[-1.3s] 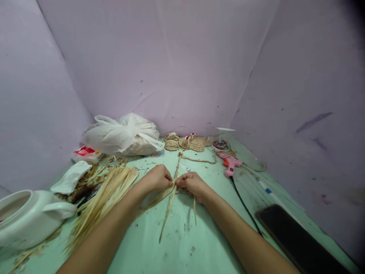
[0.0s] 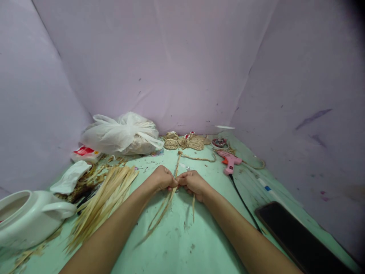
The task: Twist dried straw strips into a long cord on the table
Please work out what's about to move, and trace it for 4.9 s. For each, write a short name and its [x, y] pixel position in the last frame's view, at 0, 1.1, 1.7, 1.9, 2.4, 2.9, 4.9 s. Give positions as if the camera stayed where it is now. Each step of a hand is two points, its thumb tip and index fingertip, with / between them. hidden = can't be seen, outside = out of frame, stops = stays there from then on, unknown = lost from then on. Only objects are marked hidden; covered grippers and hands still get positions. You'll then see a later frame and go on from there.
right hand: [178, 183]/[177, 183] [177, 182]/[177, 188] [178, 190]/[179, 191] [180, 191]/[180, 191] [188, 180]/[187, 179] [188, 196]/[183, 193] [179, 182]/[181, 187]

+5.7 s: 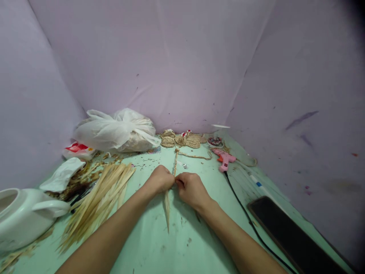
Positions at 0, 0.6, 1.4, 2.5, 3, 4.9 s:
left hand: [172, 183]/[172, 184] [176, 186]/[177, 185] [173, 181]/[170, 182] [173, 179]/[172, 182] [174, 187]/[172, 190] [169, 193]/[170, 196]
right hand: [180, 183]/[177, 187] [177, 203]/[172, 199] [178, 175]/[174, 178] [177, 184]/[177, 186] [178, 187]/[176, 188] [176, 189]/[174, 191]

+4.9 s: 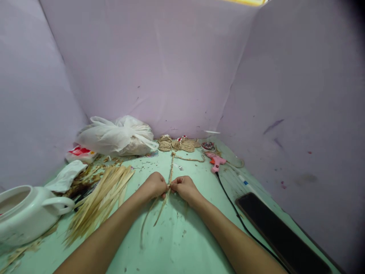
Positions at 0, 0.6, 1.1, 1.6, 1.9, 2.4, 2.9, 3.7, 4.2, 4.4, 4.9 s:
right hand: [173, 188]/[171, 190] [172, 184]/[172, 185] [172, 184]/[174, 187] [175, 187]/[172, 187] [178, 192]/[174, 188] [172, 203]/[169, 199] [177, 178]/[177, 184] [174, 189]/[172, 192] [175, 189]/[172, 188] [176, 187]/[174, 187] [175, 187]/[175, 188]

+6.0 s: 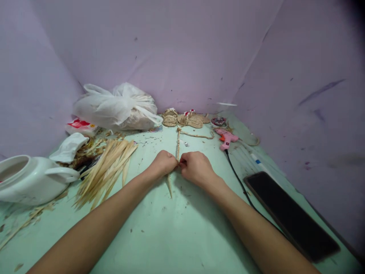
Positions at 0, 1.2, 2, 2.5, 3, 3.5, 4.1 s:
left hand: [176, 165]/[174, 166] [177, 164]/[173, 165] [172, 154]/[172, 152] [176, 167]/[174, 170] [177, 167]/[176, 167] [177, 159]/[178, 161] [174, 159]/[175, 160]
right hand: [184, 165]/[181, 165] [178, 162]/[178, 164] [176, 161]/[178, 165] [178, 166]/[177, 168] [177, 178]/[175, 176] [182, 156]/[187, 143] [170, 220]/[173, 217]

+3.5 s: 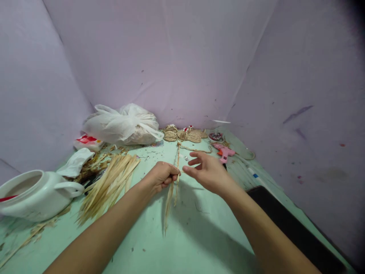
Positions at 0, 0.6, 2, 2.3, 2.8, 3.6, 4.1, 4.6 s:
left hand: [179, 174]/[179, 175] [176, 173]/[176, 174] [177, 197]/[180, 196] [174, 176]/[176, 175] [174, 182]/[173, 183] [176, 180]/[173, 181] [165, 183]/[165, 187] [130, 165]/[131, 165]
right hand: [183, 170]/[187, 158] [173, 237]/[176, 233] [180, 182]/[179, 178] [179, 180]/[180, 180] [182, 181]/[178, 181] [182, 174]/[183, 178] [177, 182]/[178, 185] [175, 182]/[178, 185]

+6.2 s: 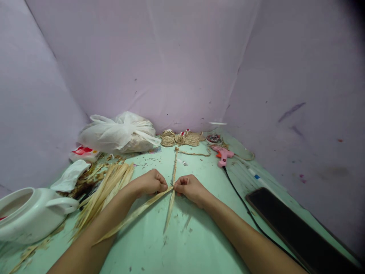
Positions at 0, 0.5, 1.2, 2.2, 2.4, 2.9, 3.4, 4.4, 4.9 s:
long dried straw strip: [135, 215] [150, 225] [206, 223] hidden hidden [203, 209] [213, 228] [202, 235] [217, 234]
left hand: [167, 190]/[162, 193] [171, 190]/[167, 194] [184, 186]/[177, 190] [177, 192]/[174, 192] stops
right hand: [175, 189]/[175, 192] [175, 189]/[175, 192] [175, 188]/[178, 189] [183, 191]/[182, 196] [182, 196]/[179, 199] [182, 181]/[183, 188] [177, 194]/[177, 196] [180, 192]/[180, 191] [179, 192]/[178, 193]

